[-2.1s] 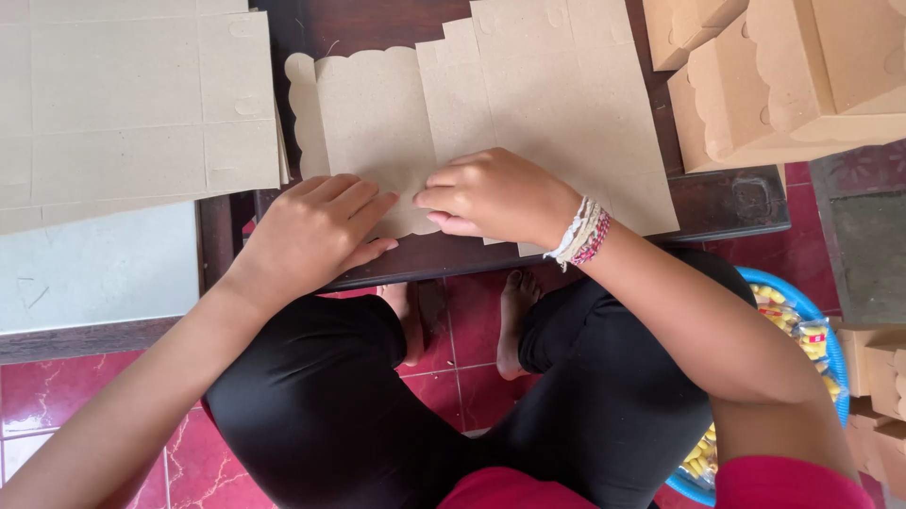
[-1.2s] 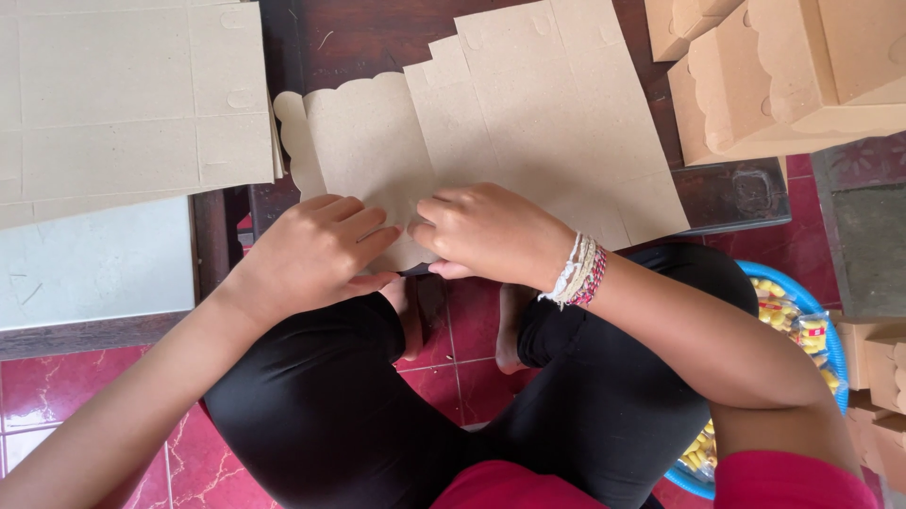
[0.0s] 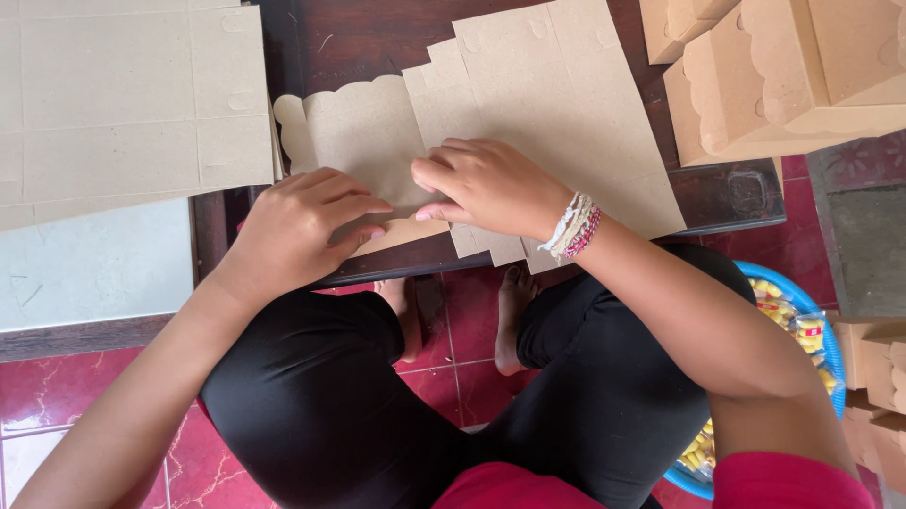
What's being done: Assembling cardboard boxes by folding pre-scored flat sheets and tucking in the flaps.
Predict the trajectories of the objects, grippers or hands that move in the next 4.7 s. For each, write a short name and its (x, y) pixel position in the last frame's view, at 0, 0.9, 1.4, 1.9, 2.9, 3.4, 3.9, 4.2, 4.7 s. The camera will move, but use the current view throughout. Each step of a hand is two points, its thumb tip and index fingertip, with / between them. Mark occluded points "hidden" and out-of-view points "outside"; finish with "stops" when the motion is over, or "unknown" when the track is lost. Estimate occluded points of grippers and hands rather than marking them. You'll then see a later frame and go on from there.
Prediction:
right hand: (419, 217)/(432, 188) (431, 237)/(426, 201) (432, 235)/(405, 171) (396, 248)/(374, 166) (349, 261)/(331, 141) (363, 259)/(349, 140) (392, 249)/(384, 131) (409, 243)/(406, 135) (422, 237)/(419, 135)

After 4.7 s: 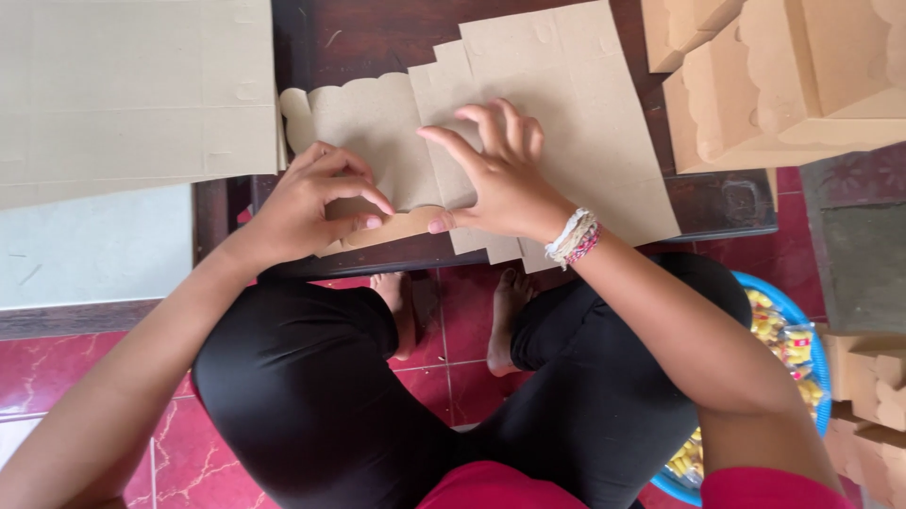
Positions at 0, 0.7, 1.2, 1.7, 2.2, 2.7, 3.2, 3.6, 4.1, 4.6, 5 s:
scalloped cardboard box blank: (488, 141) (498, 159) (387, 125) (368, 172) (388, 235) (421, 212) (487, 63) (409, 83) (382, 105) stops
left hand: (382, 226)/(388, 210) (396, 185)/(400, 228) outside outside (616, 223)/(577, 75) (484, 240)/(510, 228) (501, 198)/(573, 155) (428, 186)/(444, 186) (385, 201)/(408, 199) (393, 198)/(406, 196) (446, 224)/(432, 191)
right hand: (424, 231)/(424, 131) (514, 106)/(505, 78) (638, 26)/outside (604, 57)/(610, 64) (607, 137)/(603, 157) (638, 171)/(620, 188) (726, 134)/(731, 156) (589, 181)/(574, 188) (561, 194)/(541, 182) (536, 185)/(530, 183) (537, 193)/(535, 190)

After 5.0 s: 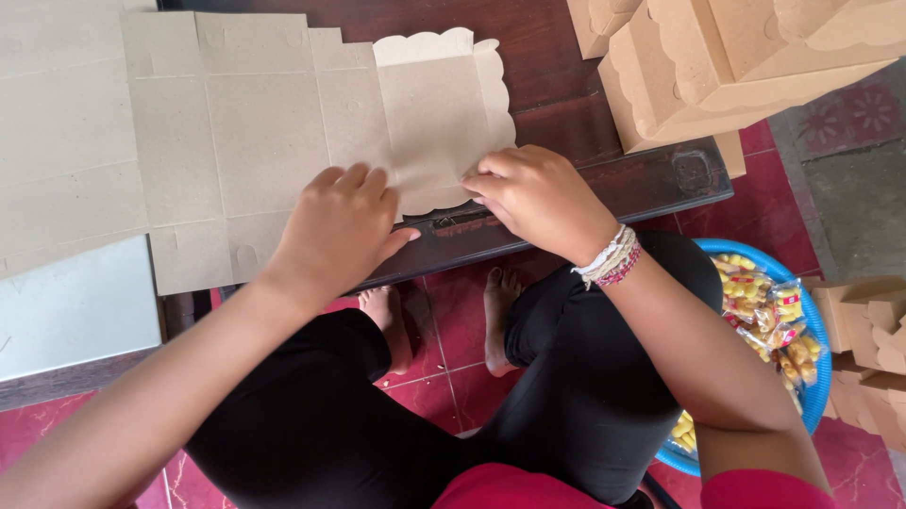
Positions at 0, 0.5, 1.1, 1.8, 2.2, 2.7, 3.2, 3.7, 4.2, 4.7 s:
left hand: (400, 238)/(380, 209) (417, 193)/(432, 158) (418, 163)/(435, 131) (397, 164)/(437, 167) (403, 163)/(441, 168) (382, 166)/(453, 159) (403, 159)/(434, 112) (378, 169)/(431, 109) (389, 165)/(407, 106) (397, 151)/(416, 107)
right hand: (481, 195)/(479, 193) (488, 179)/(478, 182) (487, 153)/(484, 152) (493, 145)/(489, 137) (484, 162)/(498, 144) (458, 172)/(498, 138) (439, 178)/(483, 128) (410, 186)/(447, 127) (388, 185)/(416, 109) (420, 183)/(456, 115)

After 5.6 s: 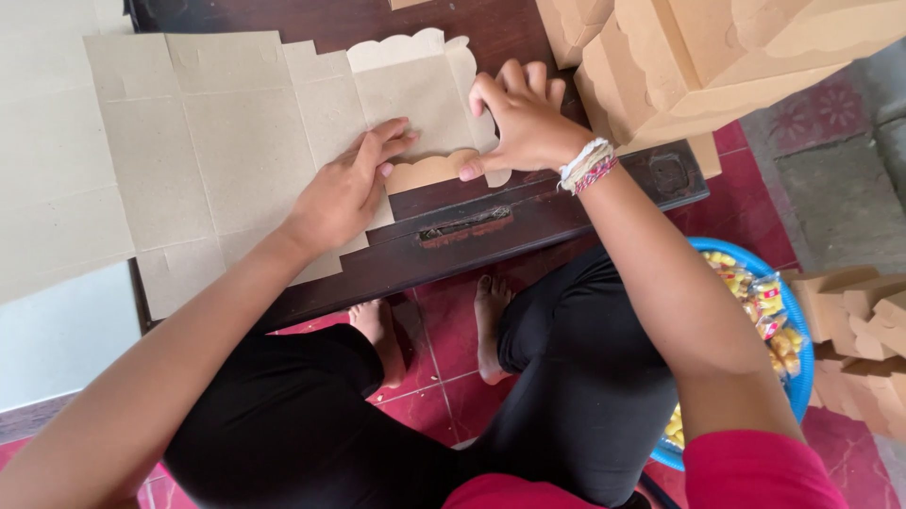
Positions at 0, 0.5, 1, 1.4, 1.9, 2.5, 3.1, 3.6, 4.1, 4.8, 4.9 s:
scalloped cardboard box blank: (292, 153) (299, 155) (297, 152) (302, 156) (364, 167) (336, 191) (311, 129) (300, 107) stops
left hand: (384, 166)/(400, 133) (416, 192)/(413, 166) (412, 199)/(414, 145) (402, 246)/(388, 156) (305, 246)/(337, 259) (288, 276)/(286, 280) (270, 203)/(264, 189) (264, 162)/(220, 136) (272, 172)/(220, 161) (276, 175)/(235, 170) (277, 176)/(235, 172)
right hand: (460, 182)/(484, 117) (469, 147)/(485, 113) (503, 196)/(490, 162) (502, 169)/(502, 161) (522, 250)/(527, 244) (437, 176)/(407, 170) (401, 143)/(402, 135) (401, 117)/(412, 112) (394, 125)/(419, 86) (384, 166)/(405, 120) (371, 171)/(393, 122)

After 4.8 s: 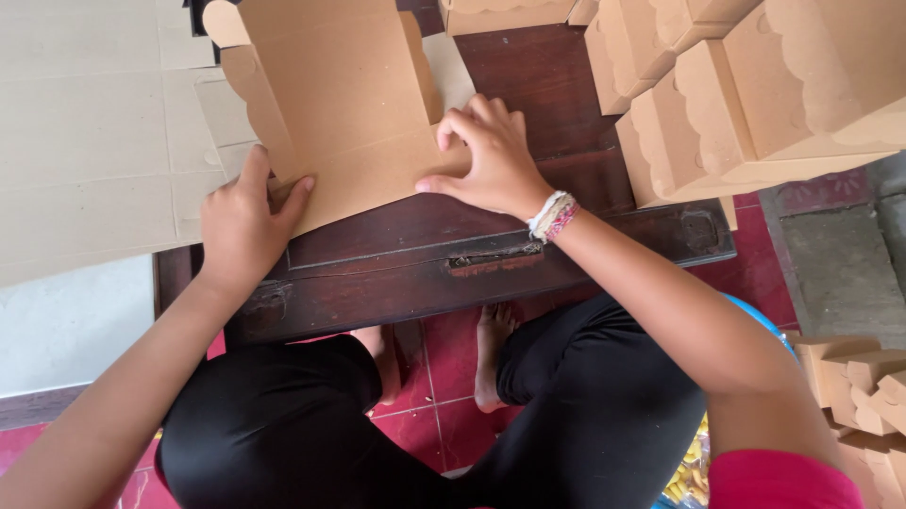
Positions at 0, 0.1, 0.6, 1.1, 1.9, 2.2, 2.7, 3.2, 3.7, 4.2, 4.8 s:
scalloped cardboard box blank: (345, 130) (347, 129) (345, 131) (343, 129) (347, 129) (350, 119) (354, 125) (351, 130) (346, 130) (347, 128) (360, 39)
left hand: (309, 185)/(270, 175) (311, 186)/(270, 177) (305, 182)/(264, 184) (304, 181)/(263, 184) (310, 185)/(271, 168) (308, 188)/(272, 178) (309, 184)/(269, 179) (306, 184)/(268, 178) (303, 184)/(268, 181) (274, 184)/(244, 180) (220, 17)/outside
right hand: (422, 190)/(449, 149) (409, 194)/(437, 148) (370, 203)/(407, 148) (368, 208)/(400, 146) (316, 228)/(335, 164) (301, 231)/(315, 177) (319, 226)/(339, 178) (346, 214)/(366, 173) (418, 186)/(442, 142) (455, 179)/(481, 150) (537, 174)/(530, 151)

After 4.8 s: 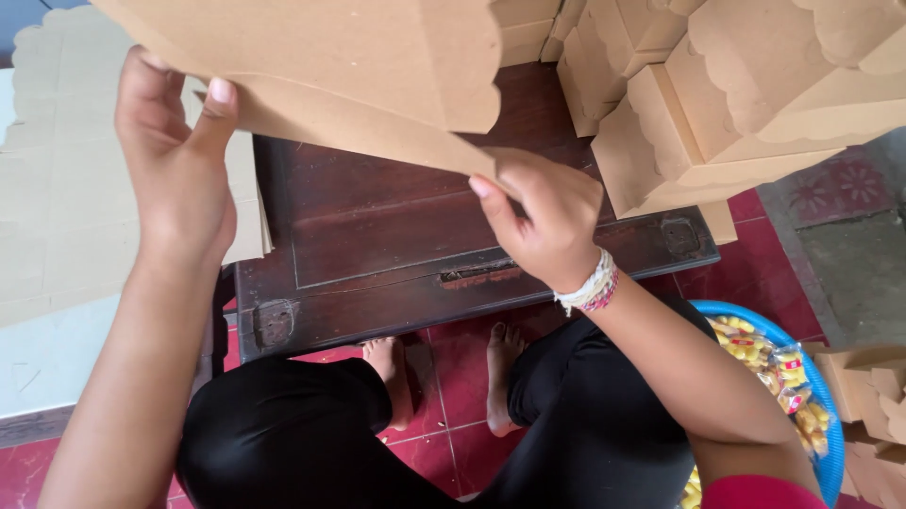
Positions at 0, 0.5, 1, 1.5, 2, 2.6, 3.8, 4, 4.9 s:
scalloped cardboard box blank: (333, 85) (364, 162) (409, 189) stops
left hand: (228, 77)/(204, 64) (270, 92)/(273, 63) (183, 64)/(200, 46) (394, 279)/(395, 224) (384, 243)/(392, 210) (393, 230)/(393, 214) (392, 227)/(395, 215) (390, 226)/(397, 203) (385, 230)/(384, 223)
right hand: (483, 181)/(482, 164) (393, 252)/(376, 238) (406, 266)/(390, 255) (432, 276)/(415, 248) (434, 231)/(421, 212) (432, 214)/(430, 224) (416, 244)/(425, 216) stops

